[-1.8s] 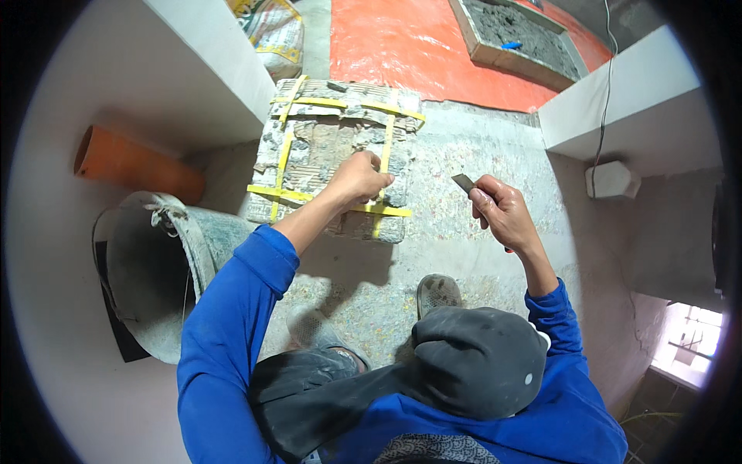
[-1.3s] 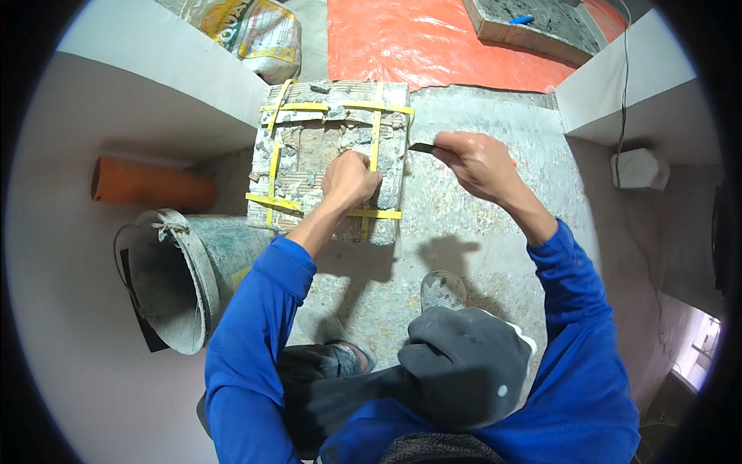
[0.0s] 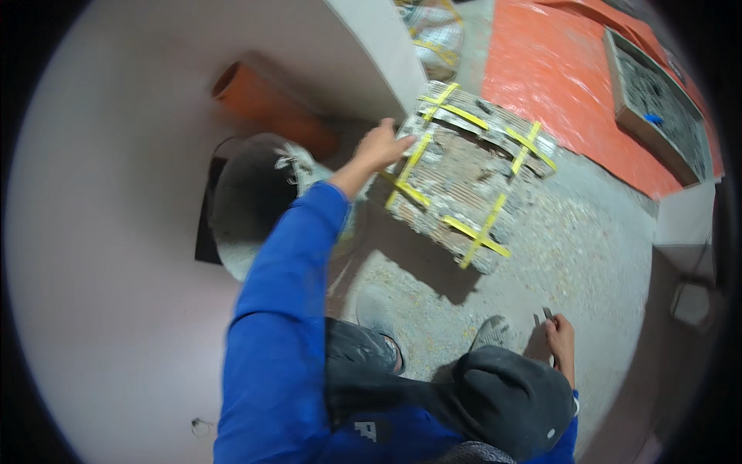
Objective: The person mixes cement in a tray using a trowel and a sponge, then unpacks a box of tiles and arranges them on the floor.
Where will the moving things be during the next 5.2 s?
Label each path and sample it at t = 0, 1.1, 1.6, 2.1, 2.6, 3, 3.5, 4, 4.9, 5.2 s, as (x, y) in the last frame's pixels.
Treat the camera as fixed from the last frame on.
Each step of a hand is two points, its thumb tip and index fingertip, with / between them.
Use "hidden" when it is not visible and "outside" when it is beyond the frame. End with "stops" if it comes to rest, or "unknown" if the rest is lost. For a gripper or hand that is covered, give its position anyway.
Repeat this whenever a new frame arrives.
red and black utility knife: (550, 325) (590, 265) (605, 254) (553, 324) (535, 356) stops
cement-stained bucket: (269, 206) (273, 228) (240, 366) (228, 378) (221, 350) stops
strapped cardboard tile box: (466, 174) (466, 174) (466, 174) (466, 174) (464, 175) (464, 173) (459, 178) (447, 197) (462, 188) (459, 187)
left hand: (412, 142)/(389, 125) (255, 288)/(255, 283) (238, 405)/(244, 401) (269, 314)/(265, 308) (423, 193)/(439, 172) (428, 184)/(439, 175) (406, 209)/(417, 198) (362, 299)/(368, 288) (420, 226)/(405, 169) (403, 210)/(395, 171)
right hand: (550, 323)/(551, 326) (592, 239)/(592, 252) (602, 229)/(601, 237) (547, 321)/(554, 320) (532, 358)/(541, 354) (556, 276)/(564, 261) (474, 251)/(488, 249) (449, 267)/(456, 252) (494, 274)/(509, 267) (502, 287)/(505, 285)

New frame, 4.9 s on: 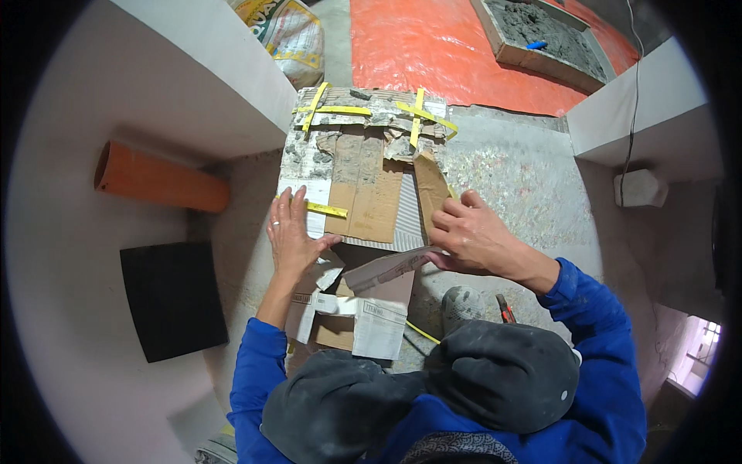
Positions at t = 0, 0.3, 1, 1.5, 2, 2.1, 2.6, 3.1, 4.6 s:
strapped cardboard tile box: (365, 186) (362, 185) (364, 185) (365, 183) (372, 228) (370, 228) (363, 232) (347, 235) (358, 241)
brown cardboard sheet: (364, 188) (364, 188) (364, 188) (360, 188) (370, 238) (367, 239) (353, 231) stops
left hand: (338, 239)/(301, 190) (315, 231)/(292, 196) (301, 212)/(276, 188) (291, 184)/(303, 189) (303, 259)/(309, 256) (303, 261)/(296, 251) (300, 272)/(289, 241) (240, 279)/(236, 278) (257, 282)/(260, 284)
right hand: (433, 255)/(444, 242) (447, 264)/(448, 261) (450, 193)/(446, 170) (370, 94)/(389, 99) (349, 142)/(373, 145) (349, 149)/(367, 145) (365, 168)/(341, 144) (352, 113)/(338, 104) (461, 182)/(446, 188)

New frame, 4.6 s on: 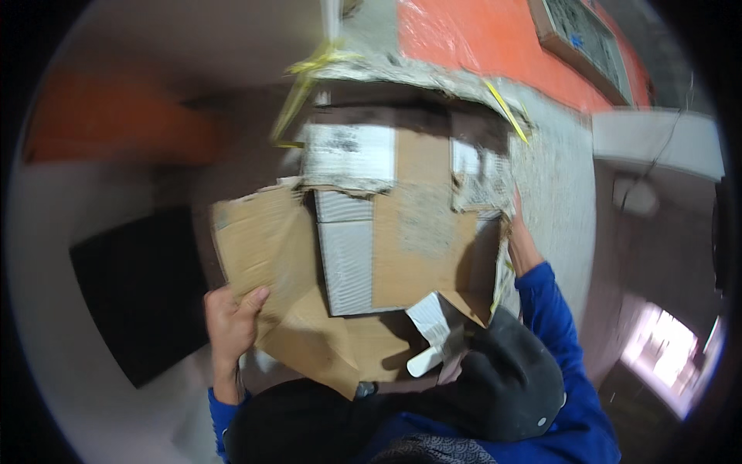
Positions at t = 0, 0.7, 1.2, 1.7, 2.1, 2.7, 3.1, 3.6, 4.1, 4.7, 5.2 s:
strapped cardboard tile box: (388, 226) (379, 219) (363, 210) (373, 210) (374, 210) (377, 208) (382, 209) (375, 203) (379, 217) (365, 218) (357, 213)
left hand: (262, 289)/(263, 287) (232, 266)/(230, 266) (206, 237)/(194, 210) (271, 208)/(319, 158) (278, 179)/(331, 143) (352, 192)/(363, 162) (316, 183)/(318, 147) (219, 179)/(222, 138) (378, 195)/(382, 160) (278, 104)/(281, 78) (305, 187)/(302, 159)
right hand: (507, 174)/(483, 173) (510, 187)/(515, 165) (454, 302)/(455, 294) (493, 225)/(485, 193) (489, 197)/(479, 167) (428, 207)/(429, 176) (484, 190)/(487, 167) (520, 170)/(513, 134) (466, 142)/(470, 107) (446, 128)/(452, 106) (484, 180)/(483, 151)

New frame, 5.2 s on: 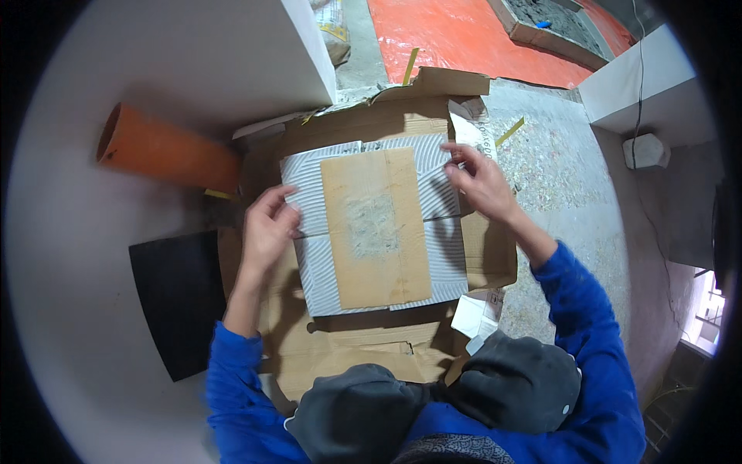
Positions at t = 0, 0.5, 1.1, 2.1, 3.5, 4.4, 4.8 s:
brown cardboard sheet: (374, 227) (370, 229) (133, 317) (221, 322) stops
left hand: (295, 208)/(293, 189) (344, 236)/(324, 215) (111, 328)/(97, 307) (309, 327)/(306, 327) (335, 336)/(342, 328) (355, 338)/(355, 328) (359, 332)/(360, 323)
right hand: (448, 174)/(444, 150) (419, 229)/(425, 200) (428, 251)/(412, 212) (465, 303)/(469, 297) (492, 248)/(482, 237) (454, 279)/(450, 262) (459, 271)/(455, 260)

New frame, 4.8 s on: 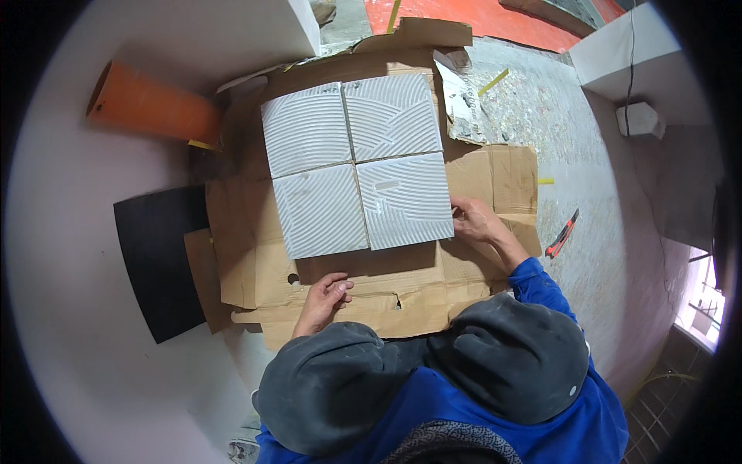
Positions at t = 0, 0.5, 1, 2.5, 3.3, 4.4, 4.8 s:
left hand: (344, 284)/(346, 275) (338, 282)/(340, 276) (333, 282)/(332, 276) (351, 267)/(353, 268) (366, 258)/(375, 258) (367, 233)/(379, 221) (355, 232)/(372, 220)
right hand: (447, 219)/(442, 209) (442, 214)/(439, 206) (440, 212)/(437, 206) (423, 190)/(423, 170) (443, 157)/(419, 167) (452, 154)/(429, 166) (455, 170)/(441, 168)

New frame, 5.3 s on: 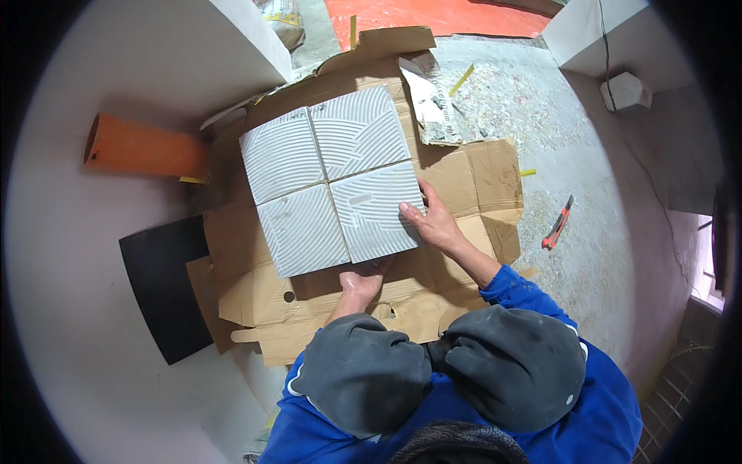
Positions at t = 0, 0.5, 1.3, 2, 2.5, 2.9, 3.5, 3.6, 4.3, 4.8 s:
small stack of ribbed tiles: (376, 212) (379, 212) (381, 214) (454, 274) (408, 285) (402, 290) (391, 294) (389, 296) (362, 293) (376, 292)
left hand: (345, 246)/(363, 231) (352, 288)/(346, 265) (371, 273)/(353, 236) (377, 303)/(379, 264) (397, 313)/(397, 274) (394, 315)/(392, 279) (382, 321)/(374, 292) (379, 323)/(369, 296) (353, 306)/(341, 285) (361, 304)/(350, 283)
right hand: (400, 205)/(419, 179) (407, 213)/(406, 192) (407, 200)/(417, 192) (478, 273)/(471, 248) (434, 294)/(427, 261) (429, 304)/(422, 269) (420, 307)/(423, 282) (420, 310)/(422, 285) (406, 298)/(392, 272) (432, 259)/(422, 237)

